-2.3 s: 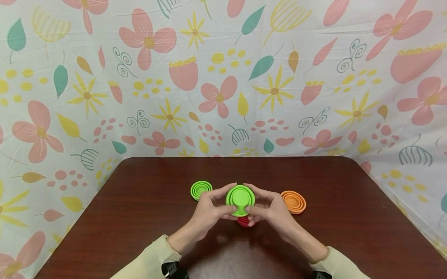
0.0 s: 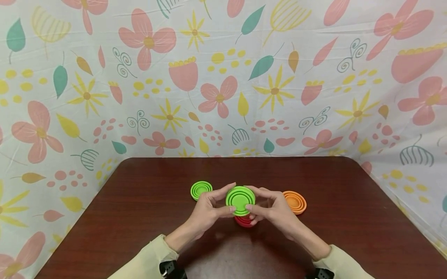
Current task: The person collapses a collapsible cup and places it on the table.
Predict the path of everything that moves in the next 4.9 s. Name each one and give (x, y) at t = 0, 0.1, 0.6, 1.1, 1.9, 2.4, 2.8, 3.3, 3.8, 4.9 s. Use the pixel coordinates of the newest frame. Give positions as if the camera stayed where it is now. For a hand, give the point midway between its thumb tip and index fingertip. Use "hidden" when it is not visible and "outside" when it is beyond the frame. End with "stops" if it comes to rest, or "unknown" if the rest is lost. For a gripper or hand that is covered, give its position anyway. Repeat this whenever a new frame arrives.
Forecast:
green collapsible cup: (240, 201) (241, 200) (243, 198) (242, 198) (240, 197) (239, 197) (237, 196) (235, 191) (234, 183) (232, 181)
left hand: (244, 197) (244, 196) (245, 196) (246, 194) (243, 195) (243, 195) (241, 195) (236, 187) (230, 178) (231, 177)
right hand: (251, 198) (252, 197) (254, 197) (254, 201) (251, 198) (248, 195) (246, 194) (243, 191) (242, 181) (241, 179)

